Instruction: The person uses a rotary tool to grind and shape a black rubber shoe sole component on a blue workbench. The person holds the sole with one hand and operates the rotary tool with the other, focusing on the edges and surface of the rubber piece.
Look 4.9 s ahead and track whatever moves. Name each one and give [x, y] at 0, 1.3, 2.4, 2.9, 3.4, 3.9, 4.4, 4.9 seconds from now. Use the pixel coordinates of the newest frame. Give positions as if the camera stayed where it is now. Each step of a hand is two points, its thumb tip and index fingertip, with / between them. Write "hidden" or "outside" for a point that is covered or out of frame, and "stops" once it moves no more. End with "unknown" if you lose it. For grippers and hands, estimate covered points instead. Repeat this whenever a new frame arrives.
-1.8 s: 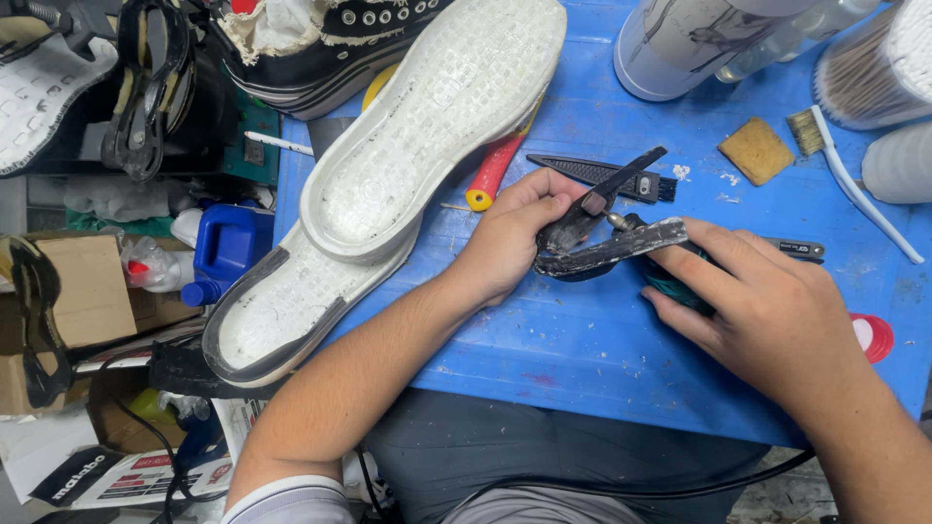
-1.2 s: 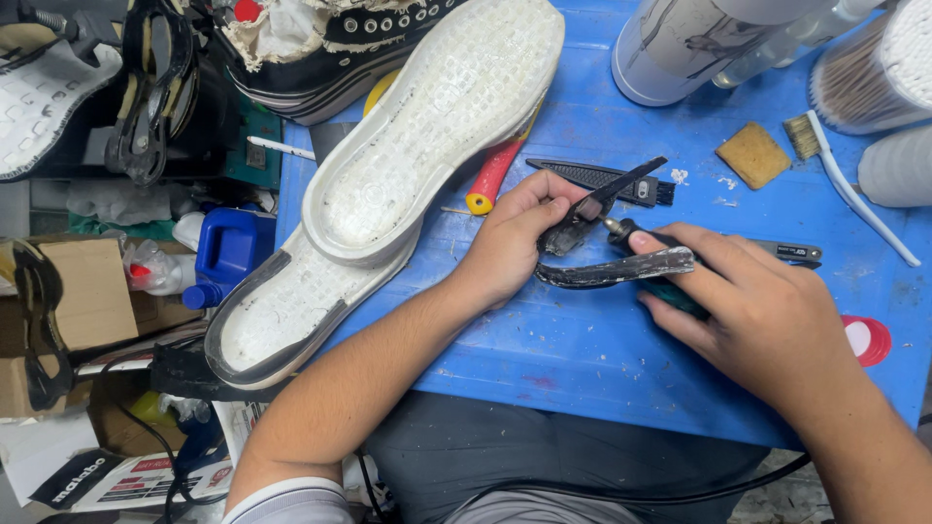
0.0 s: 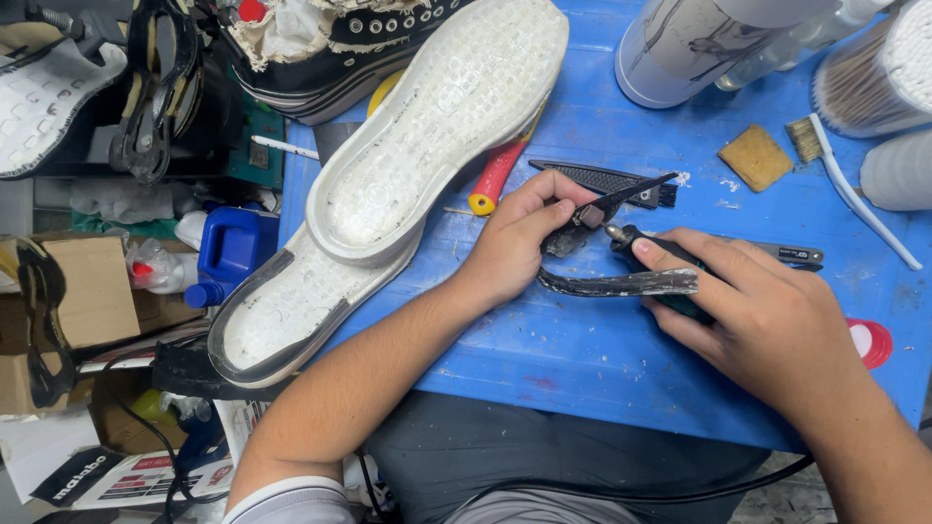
black U-shaped rubber sole piece: [568, 247] [564, 248] [559, 268] [556, 283] [559, 281] [547, 271] [550, 277] [553, 280]
teal and black rotary tool: [679, 285] [673, 294] [667, 296] [662, 291] [659, 293] [652, 298] [657, 292] [657, 289]
left hand: [569, 205]/[591, 206] [528, 167]/[590, 207] [596, 211]/[622, 194] [598, 222]/[624, 217] [596, 220]/[618, 218] [581, 202]/[608, 188] [585, 200]/[615, 191] [594, 213]/[623, 192]
right hand: [657, 306]/[638, 242] [647, 315]/[627, 251] [647, 327]/[622, 268] [644, 321]/[617, 265] [638, 323]/[610, 269] stops

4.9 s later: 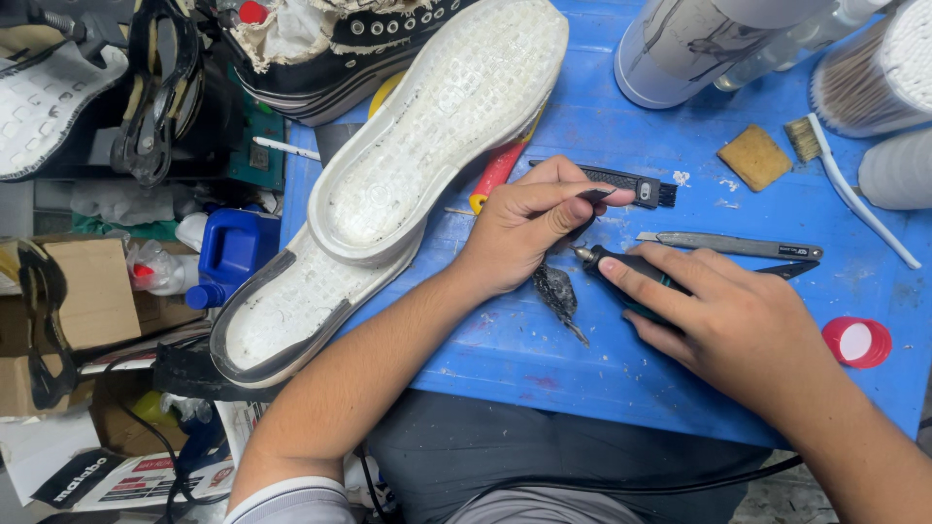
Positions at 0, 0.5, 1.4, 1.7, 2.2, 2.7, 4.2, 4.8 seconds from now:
black U-shaped rubber sole piece: [552, 279] [555, 315] [452, 255] [452, 255] [494, 219] [569, 213] [611, 222] [671, 257]
teal and black rotary tool: [655, 288] [777, 294] [680, 266] [692, 273] [671, 298] [739, 302] stops
slim grey utility knife: [732, 245] [732, 245] [732, 245] [732, 245] [732, 245] [684, 247] [715, 240] [719, 235]
left hand: [593, 212]/[621, 191] [575, 239]/[607, 211] [652, 401]/[640, 320] [587, 297]/[572, 238] [481, 172]/[486, 156] [559, 167]/[579, 141] [626, 202]/[621, 212] [648, 225]/[639, 203]
right hand: [637, 322]/[608, 267] [713, 301]/[744, 212] [609, 225]/[584, 177] [597, 268]/[610, 180] [573, 299]/[577, 225] [684, 265]/[684, 232] [669, 249]/[690, 216] [667, 238]/[680, 228]

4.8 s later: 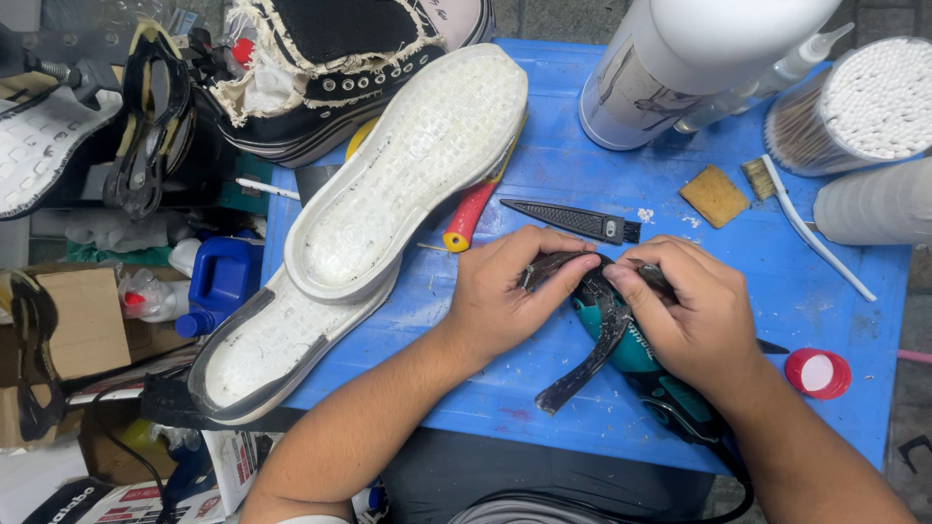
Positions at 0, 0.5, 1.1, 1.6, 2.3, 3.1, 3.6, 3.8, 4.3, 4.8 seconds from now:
black U-shaped rubber sole piece: [600, 303] [590, 306] [607, 311] [583, 275] [583, 273] [576, 269] [615, 287] [606, 296] [627, 293] [614, 301]
slim grey utility knife: [652, 277] [656, 271] [644, 276] [670, 288] [663, 289] [660, 296] [669, 286] [666, 287] [680, 279] [677, 298]
left hand: [589, 266]/[580, 244] [591, 268]/[576, 247] [591, 283]/[586, 258] [563, 252]/[537, 236] [586, 258]/[581, 211] [570, 243]/[593, 216] [589, 290]/[616, 214] [596, 265]/[594, 265] [585, 271]/[607, 246] [596, 269]/[598, 256]
right hand: [612, 275]/[624, 264] [611, 292]/[615, 259] [618, 278]/[625, 270] [616, 310]/[617, 281] [617, 275]/[617, 260] [608, 291]/[622, 236] [619, 279]/[622, 236] [614, 280]/[618, 258] [636, 260]/[624, 230] [620, 276]/[620, 245]

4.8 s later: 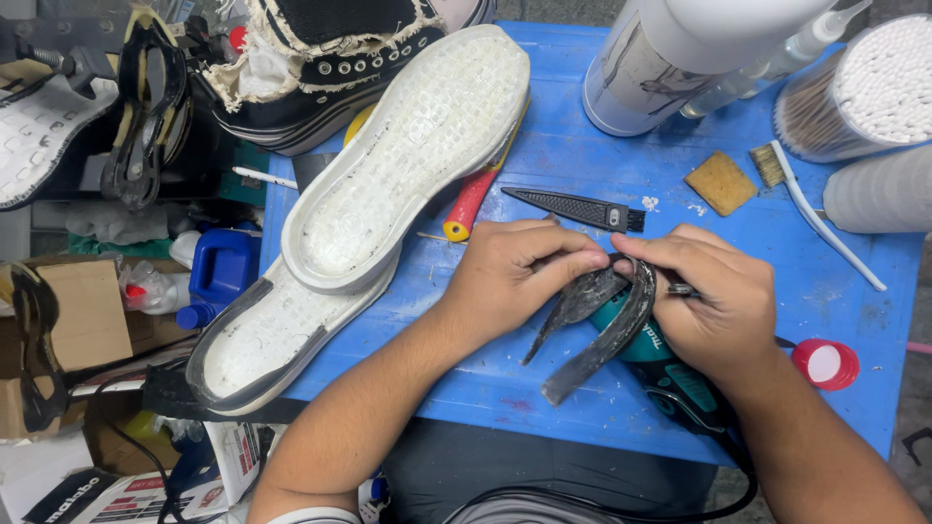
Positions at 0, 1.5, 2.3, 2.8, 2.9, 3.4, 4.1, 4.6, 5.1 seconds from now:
black U-shaped rubber sole piece: [615, 294] [596, 290] [601, 319] stops
slim grey utility knife: [679, 290] [694, 304] [789, 273] stops
left hand: [597, 262]/[599, 249] [583, 293]/[597, 257] [581, 316]/[601, 293] [588, 314]/[616, 288] [587, 310]/[617, 288] stops
right hand: [622, 269]/[622, 238] [625, 297]/[632, 262] [636, 318]/[633, 298] [629, 325]/[626, 299] stops

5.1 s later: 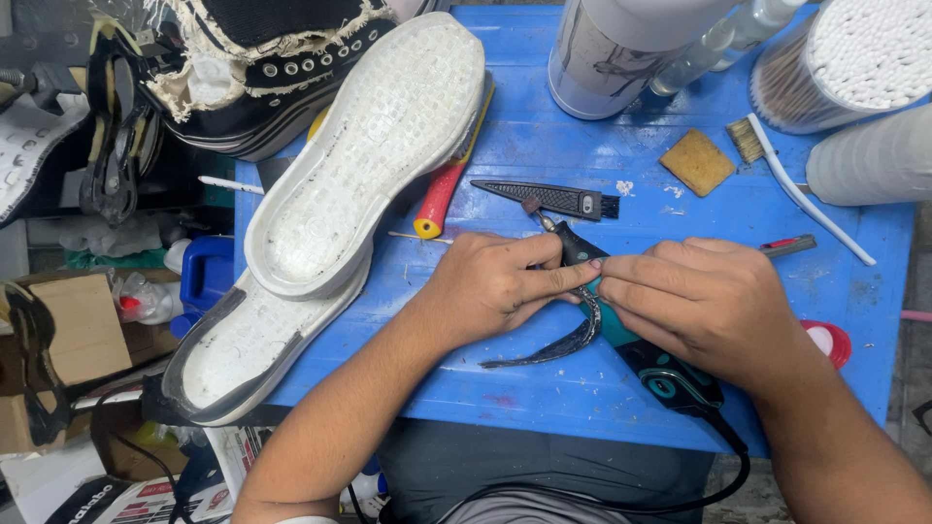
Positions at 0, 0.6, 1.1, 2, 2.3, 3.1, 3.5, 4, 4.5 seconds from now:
black U-shaped rubber sole piece: [590, 309] [588, 305] [587, 303] [594, 302] [594, 301] [589, 288] [592, 303] [592, 299] [589, 276]
left hand: [576, 301]/[603, 268] [570, 293]/[600, 260] [577, 295]/[602, 262] [581, 295]/[603, 258] [582, 291]/[601, 256] [567, 272]/[593, 239] [590, 297]/[588, 269] [583, 294]/[581, 267] [574, 267]/[559, 240]
right hand: [613, 307]/[606, 285] [605, 298]/[600, 276] [619, 303]/[606, 284] [619, 290]/[607, 274] [618, 284]/[608, 268] [617, 291]/[615, 275] [620, 289]/[615, 271] [620, 295]/[610, 278] [626, 293]/[623, 278]

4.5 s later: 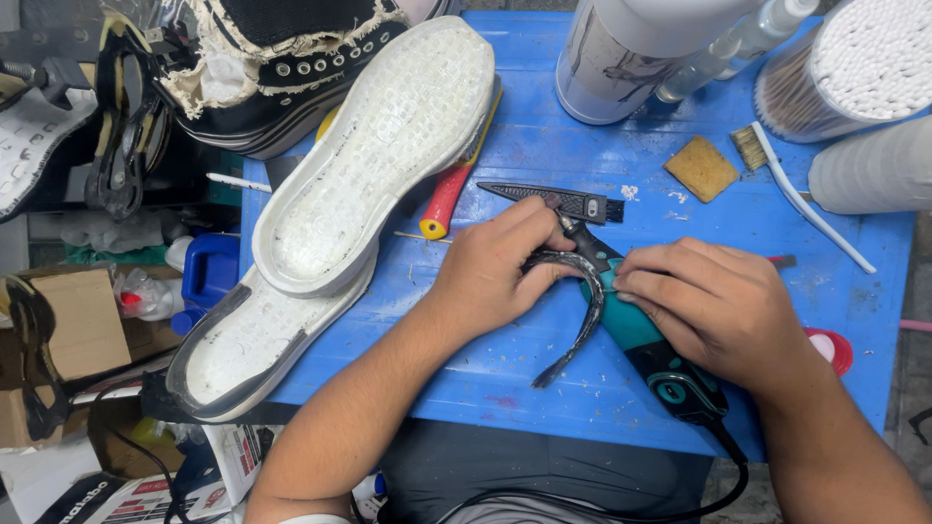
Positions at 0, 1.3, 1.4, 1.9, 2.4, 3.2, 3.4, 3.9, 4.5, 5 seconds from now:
black U-shaped rubber sole piece: [590, 279] [608, 232] [600, 230] [595, 261] [514, 275] [501, 242] [501, 242] [501, 242] [527, 235] [505, 238]
teal and black rotary tool: [639, 332] [639, 332] [639, 332] [639, 332] [639, 332] [671, 246] [657, 255] [636, 278] [737, 317] [674, 314]
slim grey utility knife: [779, 262] [706, 291] [697, 295] [697, 278] [688, 220] [667, 222] stops
left hand: [575, 270]/[560, 244] [558, 276]/[589, 224] [554, 266]/[591, 221] [564, 244]/[574, 216] [495, 242]/[510, 219] [576, 280]/[601, 236] [657, 384]/[670, 302] [668, 400]/[679, 380] [521, 225]/[524, 202] [514, 202]/[537, 172]
right hand: [626, 296]/[624, 282] [658, 257]/[674, 233] [647, 258]/[667, 234] [643, 269]/[693, 224] [675, 225]/[676, 203] [670, 230]/[646, 178] [654, 234]/[635, 180] [630, 264]/[611, 224] [766, 320]/[715, 206] [657, 305]/[646, 243]

